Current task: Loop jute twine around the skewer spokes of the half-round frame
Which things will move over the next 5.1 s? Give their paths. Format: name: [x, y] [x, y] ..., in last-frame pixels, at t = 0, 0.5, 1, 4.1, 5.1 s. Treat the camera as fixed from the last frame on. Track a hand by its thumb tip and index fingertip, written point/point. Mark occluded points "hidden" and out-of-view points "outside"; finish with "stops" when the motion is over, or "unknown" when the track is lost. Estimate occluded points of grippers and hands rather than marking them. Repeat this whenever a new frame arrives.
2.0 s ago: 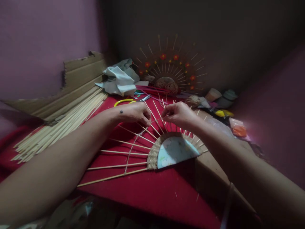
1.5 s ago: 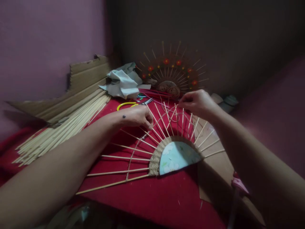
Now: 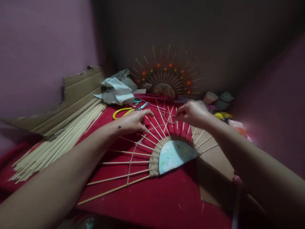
jute twine strand: [166, 118] [160, 125] [157, 126] [159, 132] [159, 132]
pink hot glue gun: [238, 181] hidden hidden [220, 132] [183, 127]
left hand: [149, 132]/[153, 120] [149, 133]/[152, 126] [149, 133]/[152, 126] [149, 121]/[151, 119] [147, 125]/[150, 126]
right hand: [178, 118]/[175, 119] [169, 124]/[163, 122] [161, 125]/[161, 126] [213, 139]/[201, 143] [178, 134]/[179, 141]

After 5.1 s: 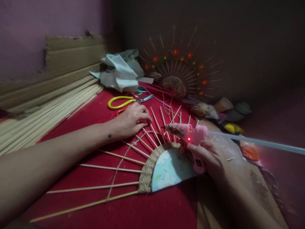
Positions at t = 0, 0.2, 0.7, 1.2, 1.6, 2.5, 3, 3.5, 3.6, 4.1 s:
right hand: [186, 144]/[184, 152] [184, 144]/[182, 152] [183, 145]/[185, 155] [184, 146]/[184, 157] [183, 147]/[187, 161] [182, 145]/[180, 152] [182, 146]/[179, 152] [181, 145]/[179, 152] [182, 146]/[177, 148] [183, 147]/[184, 156]

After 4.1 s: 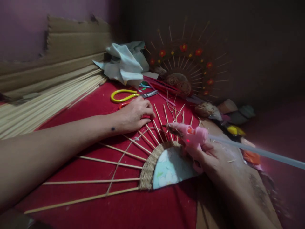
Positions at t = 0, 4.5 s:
pink hot glue gun: [191, 136] [200, 144]
right hand: [187, 145]/[187, 155] [193, 151]/[189, 155]

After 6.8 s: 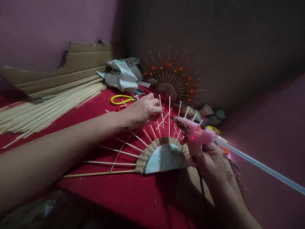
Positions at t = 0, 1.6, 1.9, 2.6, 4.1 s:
half-round frame with skewer spokes: [158, 142] [166, 145] [166, 144] [158, 132] [160, 133]
jute twine strand: [161, 122] [171, 126] [170, 124] [167, 122] [168, 120]
pink hot glue gun: [196, 135] [229, 145] [220, 145] hidden [235, 168]
left hand: [159, 116]/[156, 119] [171, 117]/[164, 119] [170, 118]/[162, 119] [157, 111]/[153, 114] [152, 112]/[151, 115]
right hand: [188, 140]/[184, 145] [223, 154]/[208, 147] [209, 152]/[200, 154] unknown

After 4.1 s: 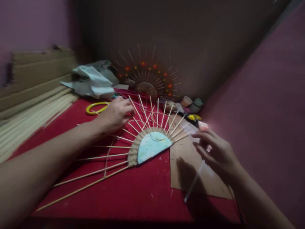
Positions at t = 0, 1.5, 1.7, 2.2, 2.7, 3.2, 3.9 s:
half-round frame with skewer spokes: [144, 132] [139, 138] stops
jute twine strand: [150, 119] [139, 123] stops
left hand: [132, 114]/[132, 117] [132, 121]/[130, 125] [132, 122]/[129, 126] [131, 123]/[132, 125] [130, 126]/[137, 125] [131, 124]/[137, 123] [133, 123]/[136, 124]
right hand: [196, 142]/[192, 138] [144, 120]/[141, 122] [143, 120]/[140, 122] [142, 122]/[140, 124] [140, 122]/[139, 123] [142, 122]/[139, 123] [143, 123]/[139, 124]

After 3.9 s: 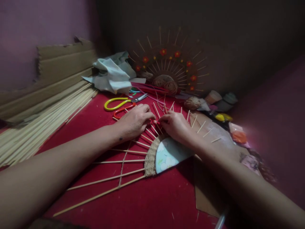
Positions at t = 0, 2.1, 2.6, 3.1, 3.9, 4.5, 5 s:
jute twine strand: [157, 122] [159, 121] [159, 121] [159, 121] [165, 109] [165, 105] [168, 106]
left hand: [151, 121]/[155, 122] [143, 110]/[140, 112] [143, 110]/[139, 112] [142, 108]/[140, 112] [140, 109]/[139, 113] stops

